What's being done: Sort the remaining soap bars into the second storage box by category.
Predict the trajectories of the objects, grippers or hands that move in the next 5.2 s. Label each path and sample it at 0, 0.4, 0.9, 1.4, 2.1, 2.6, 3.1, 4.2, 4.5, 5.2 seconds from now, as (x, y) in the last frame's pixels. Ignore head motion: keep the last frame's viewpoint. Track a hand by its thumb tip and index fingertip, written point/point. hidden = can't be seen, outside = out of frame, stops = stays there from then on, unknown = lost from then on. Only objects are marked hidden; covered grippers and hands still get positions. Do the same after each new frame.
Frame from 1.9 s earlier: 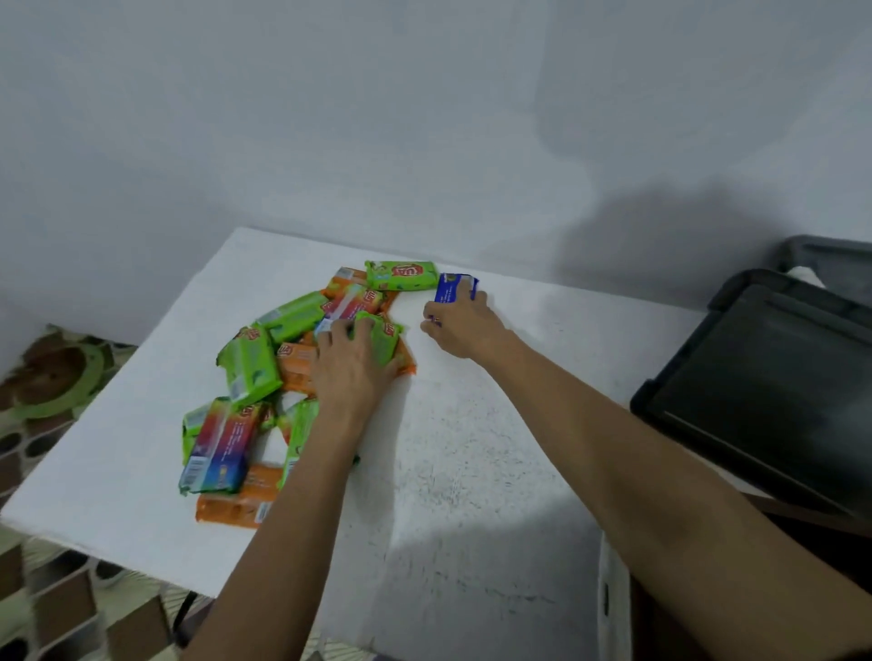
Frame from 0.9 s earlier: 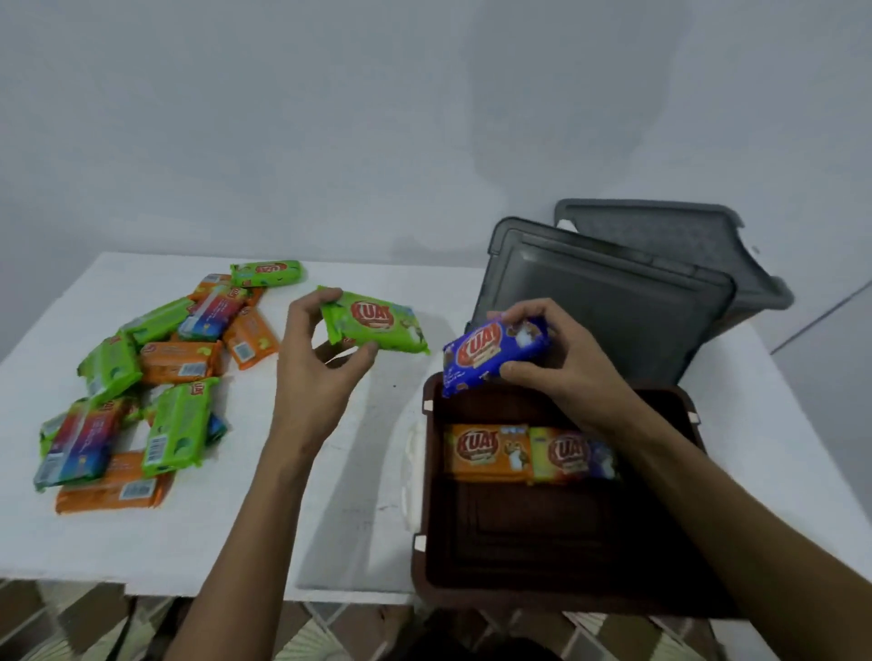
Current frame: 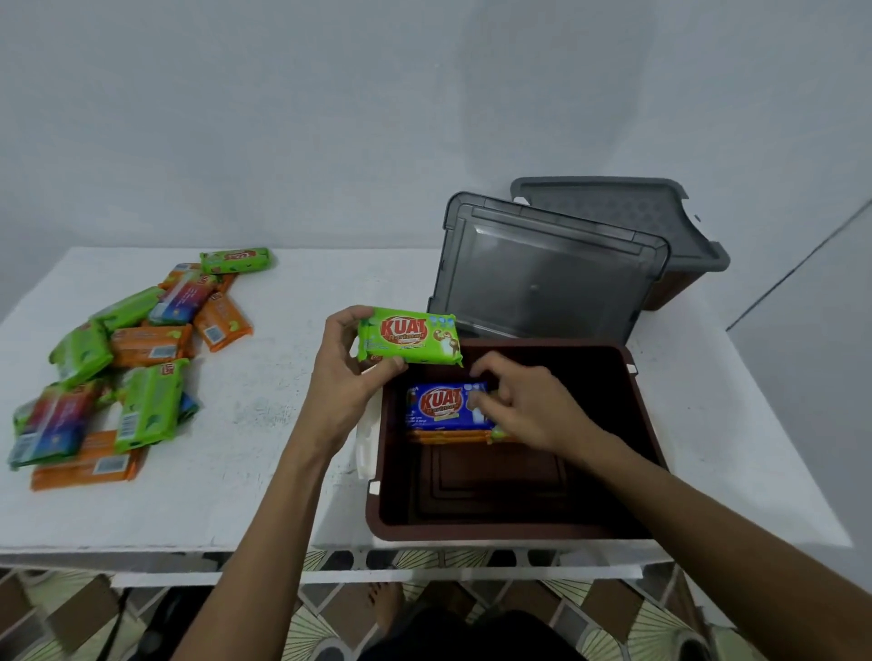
green soap bar: (410, 335) (512, 367) (526, 405) (525, 416) (525, 416) (525, 416) (525, 416) (525, 416) (525, 416) hidden
green soap bar: (150, 402) (150, 402) (150, 402) (150, 402) (156, 400) (274, 367) (460, 382) (448, 402) stops
rainbow soap bar: (53, 423) (53, 423) (53, 423) (53, 423) (62, 409) (121, 386) (367, 350) (547, 395) (528, 401) (535, 396)
left hand: (399, 362)/(376, 316) (467, 389)/(460, 349) (397, 367)/(400, 355) (232, 409)/(236, 394) (80, 414)/(40, 398) (149, 394)/(110, 333) (367, 372)/(332, 327) (426, 386)/(421, 352) (414, 382)/(414, 359) (153, 346)/(147, 337)
right hand: (470, 391)/(472, 372) (546, 373)/(536, 355) (551, 412)/(544, 390) (366, 349)/(370, 325) (146, 442)/(113, 421) (269, 369)/(249, 350) (484, 391)/(469, 369) (571, 393)/(566, 374) (544, 402)/(555, 377) (231, 320)/(217, 295)

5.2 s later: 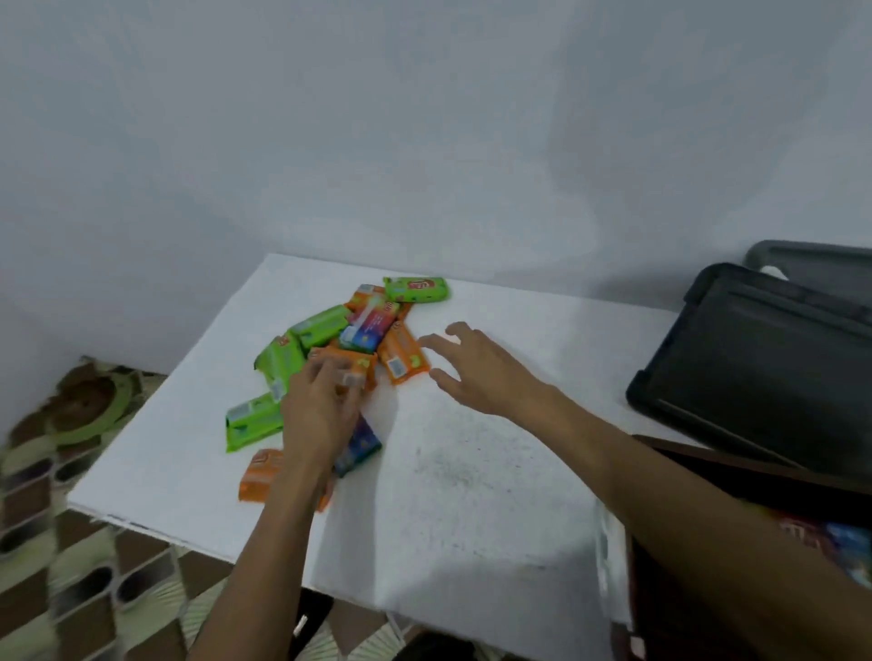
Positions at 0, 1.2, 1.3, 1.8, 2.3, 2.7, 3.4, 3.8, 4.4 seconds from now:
orange soap bar: (401, 352) (609, 387) (672, 421) (685, 506) (694, 516) stops
green soap bar: (281, 363) (489, 374) (533, 396) (629, 448) (792, 496) (837, 549) (805, 538) stops
rainbow soap bar: (369, 324) (369, 324) (369, 324) (369, 324) (369, 324) (369, 324) (369, 324) (369, 324) (383, 311)
left hand: (356, 381)/(350, 369) (497, 401)/(461, 361) (538, 428)/(504, 385) (630, 488)/(604, 443) (778, 537)/(766, 475) (675, 497)/(676, 463) (563, 436)/(564, 418) (390, 338)/(379, 325) (395, 321)/(378, 291)
right hand: (434, 369)/(422, 337) (651, 394)/(631, 368) (729, 436)/(704, 403) (745, 535)/(725, 498) outside/(854, 491) outside (659, 383)/(654, 351) (452, 301)/(448, 278) (415, 307)/(401, 269)

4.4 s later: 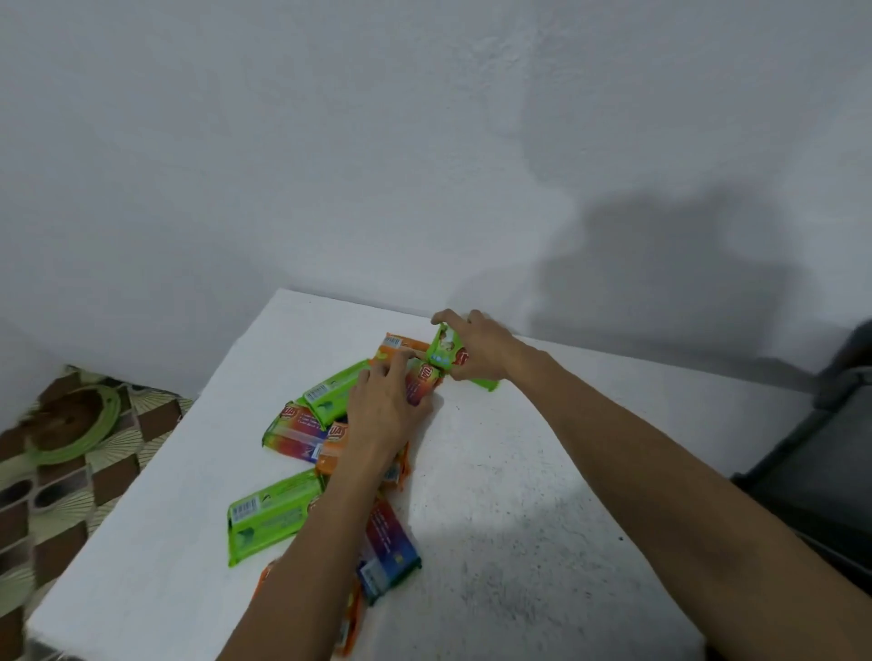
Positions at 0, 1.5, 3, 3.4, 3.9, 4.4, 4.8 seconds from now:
green soap bar: (458, 356) outside outside stops
rainbow soap bar: (417, 377) outside outside outside stops
rainbow soap bar: (386, 549) (386, 549) (386, 549) (386, 549) (386, 549) (380, 543) (502, 575)
orange soap bar: (341, 611) (341, 611) (341, 611) (341, 611) (315, 622) (316, 618) (377, 635)
left hand: (432, 394)/(412, 354) outside outside outside outside/(335, 603) outside/(328, 602) (386, 648)/(383, 621)
right hand: (453, 370)/(436, 323) outside outside outside (410, 610)/(378, 570) (388, 600)/(364, 563) (527, 595)/(509, 540)

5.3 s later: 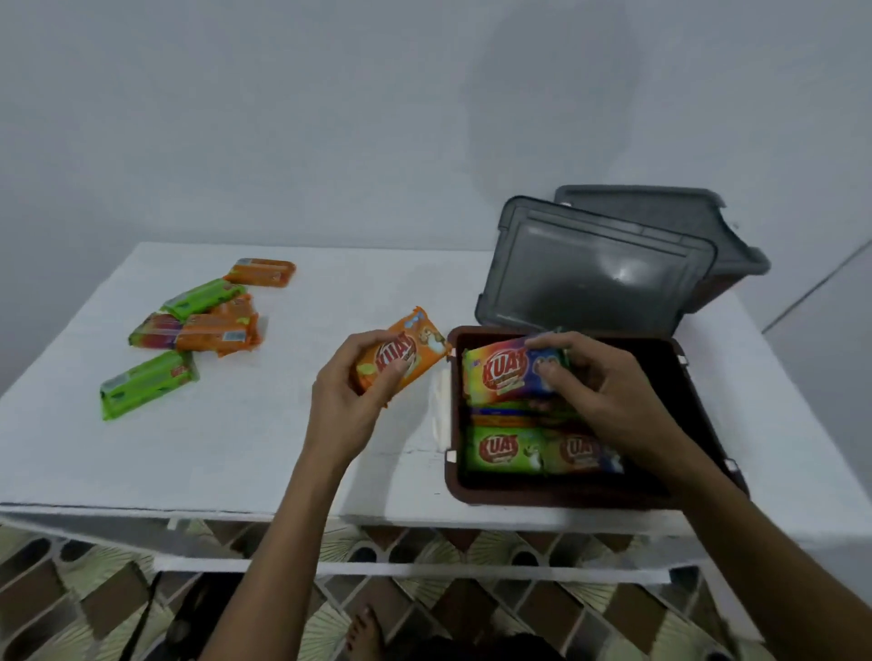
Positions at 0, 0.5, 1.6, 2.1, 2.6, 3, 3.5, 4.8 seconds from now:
rainbow soap bar: (514, 369) (510, 440) (508, 444) (508, 444) (508, 444) hidden hidden hidden
orange soap bar: (398, 353) (466, 367) (603, 443) stops
orange soap bar: (260, 273) (260, 273) (260, 273) (260, 273) (260, 273) (253, 268) (285, 254) (505, 439)
orange soap bar: (217, 333) (217, 333) (217, 333) (217, 333) (217, 333) (230, 334) (235, 305) (478, 363)
left hand: (403, 362)/(394, 339) (461, 375)/(450, 344) (492, 385)/(487, 359) (484, 382)/(480, 365) (285, 345)/(289, 326) (236, 347)/(239, 315) (229, 310)/(240, 296) (467, 376)/(458, 338)
right hand: (544, 367)/(527, 347) (536, 444)/(517, 426) (621, 448)/(602, 427) (578, 392)/(578, 396) (339, 274)/(328, 256) (257, 278)/(261, 257) (271, 268)/(258, 226) (531, 446)/(519, 422)

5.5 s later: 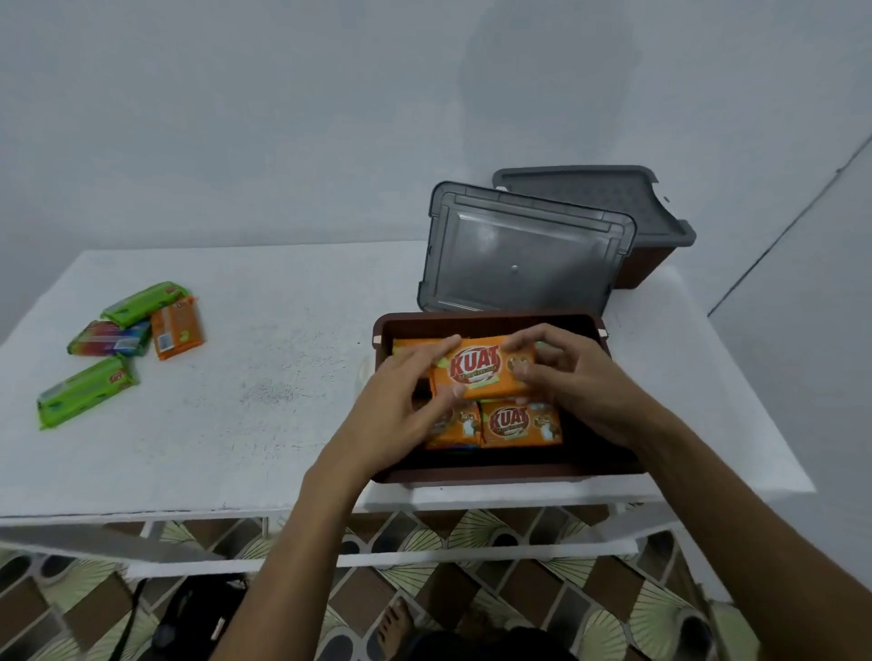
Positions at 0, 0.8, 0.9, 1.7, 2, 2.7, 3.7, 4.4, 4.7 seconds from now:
orange soap bar: (484, 367) (520, 419) (526, 425) stops
orange soap bar: (177, 327) (177, 327) (177, 327) (177, 327) (186, 326) (309, 283) (435, 412) stops
green soap bar: (86, 391) (86, 391) (86, 391) (103, 382) (103, 385) (218, 310) (383, 336) (533, 387) (522, 404)
left hand: (462, 385)/(457, 338) (414, 386)/(412, 360) (412, 384)/(413, 358) (96, 402)/(93, 377) (107, 394)/(98, 363) (214, 333)/(194, 291) (369, 359)/(363, 318) (422, 368)/(427, 339) (413, 371)/(417, 345)
right hand: (516, 368)/(506, 349) (530, 410)/(522, 387) (511, 385)/(510, 374) (154, 344)/(140, 326) (156, 355)/(154, 339) (309, 269)/(288, 254) (462, 407)/(449, 391) (560, 383)/(547, 365) (546, 405)/(533, 388)

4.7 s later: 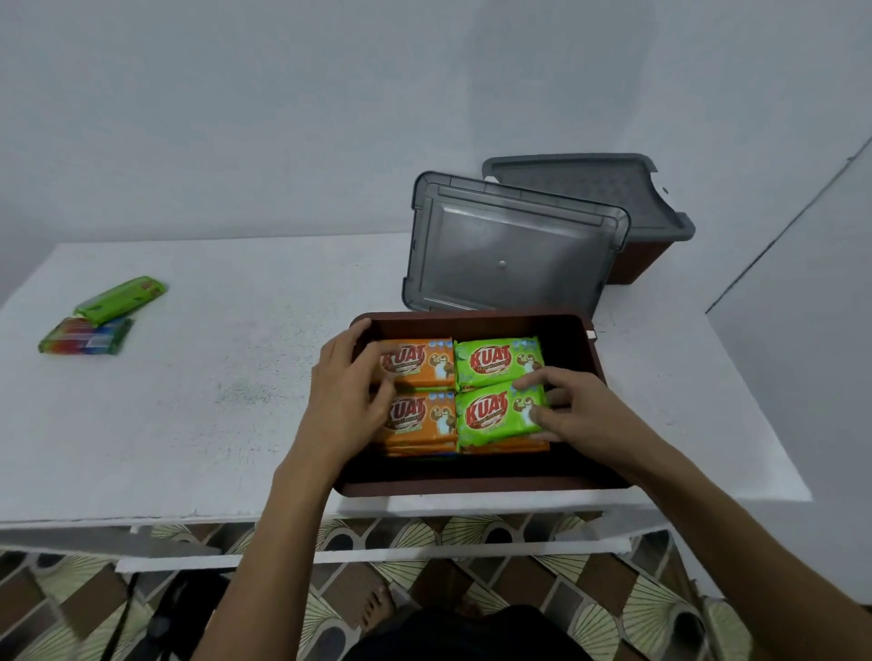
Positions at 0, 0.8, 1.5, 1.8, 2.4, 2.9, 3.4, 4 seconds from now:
green soap bar: (120, 298) (120, 298) (110, 306) (117, 309) (217, 267) (409, 292) (453, 368) (413, 410)
rainbow soap bar: (84, 337) (84, 337) (91, 334) (102, 336) (130, 315) (305, 317) (343, 342) (351, 353)
left hand: (389, 375)/(394, 347) (318, 362)/(321, 336) (102, 342)/(51, 328) (118, 341)/(48, 314) (105, 309)/(109, 301) (272, 316)/(276, 303) (296, 338)/(294, 303) (308, 344)/(310, 322)
right hand: (529, 412)/(514, 394) (383, 322)/(381, 298) (127, 308)/(90, 282) (123, 316)/(82, 295) (216, 259)/(199, 251) (424, 292)/(413, 278) (478, 374)/(460, 355) (439, 420)/(426, 394)

